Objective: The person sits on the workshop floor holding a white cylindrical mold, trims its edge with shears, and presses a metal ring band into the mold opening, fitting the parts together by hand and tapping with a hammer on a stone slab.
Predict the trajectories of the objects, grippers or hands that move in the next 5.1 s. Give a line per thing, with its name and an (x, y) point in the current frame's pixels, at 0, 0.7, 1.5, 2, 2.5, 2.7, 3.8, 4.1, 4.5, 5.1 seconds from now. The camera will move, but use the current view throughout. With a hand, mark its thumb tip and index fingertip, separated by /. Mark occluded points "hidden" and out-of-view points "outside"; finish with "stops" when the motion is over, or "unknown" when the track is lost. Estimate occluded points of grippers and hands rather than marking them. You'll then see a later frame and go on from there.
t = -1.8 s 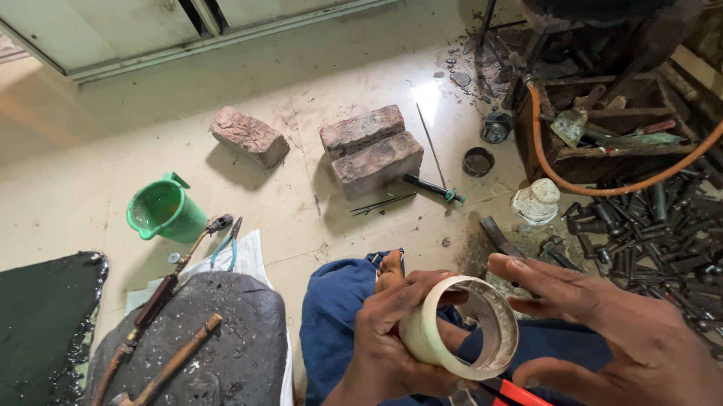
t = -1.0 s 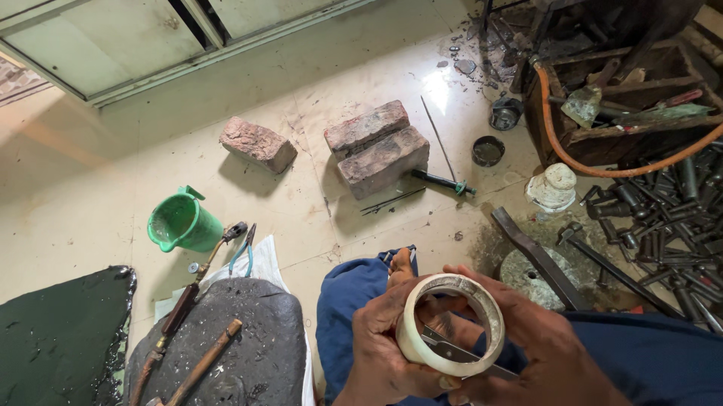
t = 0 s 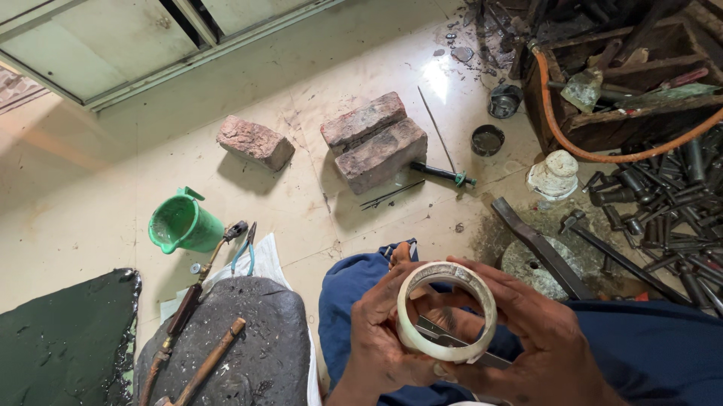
white cylindrical mold sleeve: (435, 319) (439, 311) (444, 308) (463, 313) (479, 318) (480, 323) (479, 325) (473, 360) (474, 396) (476, 401)
rounded silvery metal ring band: (447, 311) (468, 295) (492, 298) (524, 305) (543, 305) (545, 306) (531, 316) (509, 355) (515, 398) (515, 405)
left hand: (446, 367)/(439, 273) (442, 360)/(414, 232) (448, 362)/(438, 254) (477, 371)/(457, 262) (484, 368)/(461, 262) (484, 372)/(459, 267) (480, 376)/(456, 278) (474, 398)/(458, 319) outside/(461, 355) outside/(467, 366)
right hand: (450, 365)/(462, 274) (469, 351)/(475, 254) (493, 354)/(496, 250) (558, 367)/(497, 294) (577, 361)/(519, 281) (567, 360)/(522, 279) (554, 364)/(513, 288) (528, 394)/(500, 322) outside/(502, 364) outside/(503, 374)

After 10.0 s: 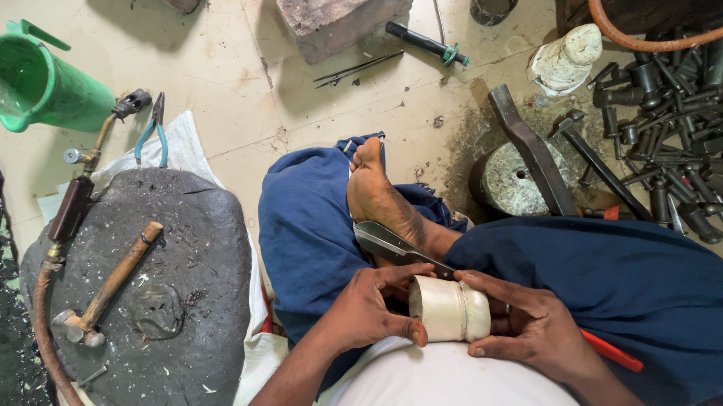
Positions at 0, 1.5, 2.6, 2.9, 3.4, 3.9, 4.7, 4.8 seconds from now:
white cylindrical mold sleeve: (436, 309) (438, 306) (436, 307) (428, 303) (392, 291) (402, 287) (409, 294) (413, 297)
rounded silvery metal ring band: (476, 312) (475, 308) (473, 309) (476, 300) (484, 290) (481, 293) (470, 305) (470, 305)
left hand: (430, 347)/(431, 268) (434, 335)/(428, 267) (434, 331)/(427, 267) (421, 326)/(418, 259) (347, 290)/(393, 224) (355, 277)/(414, 224) (368, 255)/(424, 235) (372, 258)/(427, 236)
right hand: (477, 347)/(466, 278) (476, 345)/(464, 275) (475, 344)/(463, 274) (476, 334)/(476, 268) (489, 313)/(482, 255) (485, 318)/(480, 262) (475, 331)/(466, 271) (477, 331)/(466, 271)

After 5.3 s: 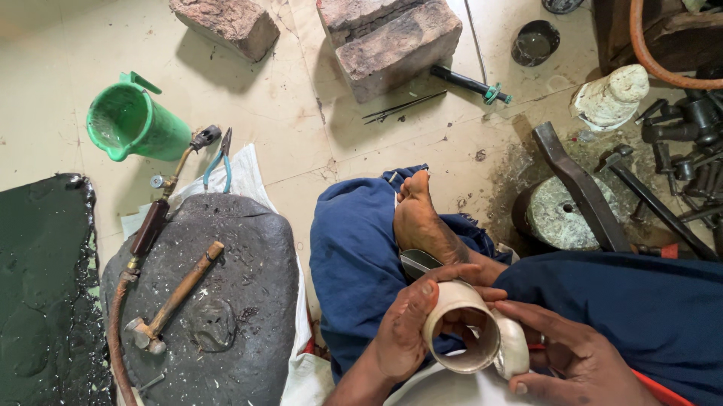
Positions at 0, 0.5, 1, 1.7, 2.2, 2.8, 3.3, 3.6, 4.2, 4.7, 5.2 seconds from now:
white cylindrical mold sleeve: (461, 327) (444, 329) (464, 349) (466, 349) (500, 351) (519, 354) (515, 368) (500, 341) (357, 279) (377, 275) (373, 301)
rounded silvery metal ring band: (509, 344) (535, 349) (553, 335) (534, 341) (523, 341) (500, 341) (500, 341) (500, 341) (492, 335) (526, 296) (542, 301)
left hand: (423, 281)/(474, 270) (427, 266)/(480, 299) (473, 289)/(506, 329) (479, 280)/(521, 306) (467, 259)/(524, 269) (497, 377)/(501, 240) outside/(526, 308) (502, 394)/(490, 278) (359, 314)/(368, 250) (427, 289)/(355, 249) (385, 331)/(368, 266)
right hand: (516, 374)/(502, 307) (543, 371)/(522, 310) (560, 367)/(550, 299) (542, 381)/(529, 312) (491, 397)/(507, 287) (482, 399)/(513, 301) (477, 395)/(514, 310) (479, 397)/(499, 288) (500, 366)/(497, 316) (537, 296)/(528, 262) (541, 297)/(517, 259)

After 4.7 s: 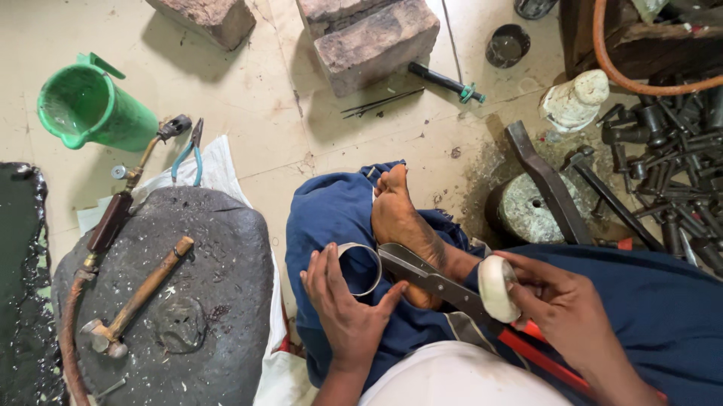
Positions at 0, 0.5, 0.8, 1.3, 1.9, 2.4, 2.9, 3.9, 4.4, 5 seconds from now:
white cylindrical mold sleeve: (356, 270) (352, 295) (369, 302) (386, 287) stops
rounded silvery metal ring band: (498, 289) (513, 292) (508, 293) (508, 289) (498, 313) (462, 287) (474, 308) (477, 316) (476, 315) (482, 330)
left hand: (404, 284)/(333, 244) (363, 325)/(346, 260) (379, 336)/(371, 263) (407, 341)/(386, 244) (493, 362)/(481, 255) (479, 334)/(442, 248) (488, 359)/(458, 262) (493, 375)/(462, 267) (497, 368)/(461, 267) (494, 389)/(463, 281)
right hand: (508, 289)/(499, 256) (512, 289)/(489, 253) (537, 273)/(487, 250) (548, 263)/(484, 251) (548, 274)/(468, 286) (497, 316)/(482, 278) (499, 341)/(496, 292) (511, 335)/(501, 294) (507, 326)/(497, 288) (513, 350)/(474, 290)

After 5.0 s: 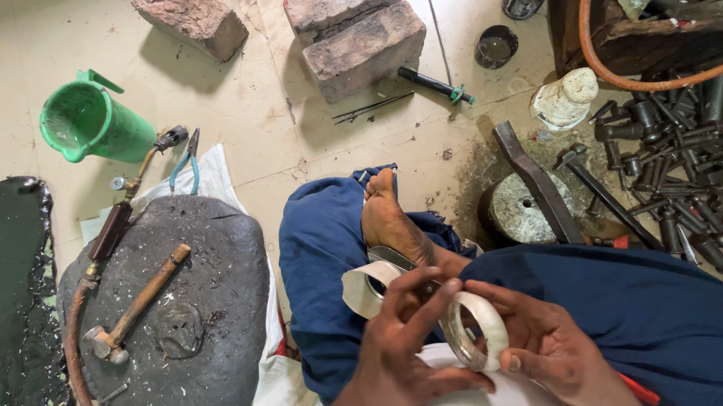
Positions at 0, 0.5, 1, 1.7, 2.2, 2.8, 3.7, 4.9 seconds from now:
white cylindrical mold sleeve: (372, 290) (372, 290) (372, 290) (372, 290) (372, 290) (372, 290) (372, 290) (415, 331)
rounded silvery metal ring band: (474, 332) (477, 321) (476, 333) (471, 326) (480, 328) (466, 336) (468, 323) (455, 325)
left hand: (486, 391)/(452, 283) (437, 369)/(391, 277) (490, 390)/(475, 296) (473, 388)/(436, 282) (412, 350)/(377, 249) (481, 392)/(458, 293) (405, 345)/(362, 251) (414, 367)/(399, 294)
right hand: (505, 351)/(469, 291) (510, 331)/(472, 279) (519, 333)/(474, 295) (513, 323)/(467, 287) (527, 332)/(468, 284) (499, 374)/(469, 301) (495, 361)/(470, 287) (470, 359)/(452, 297)

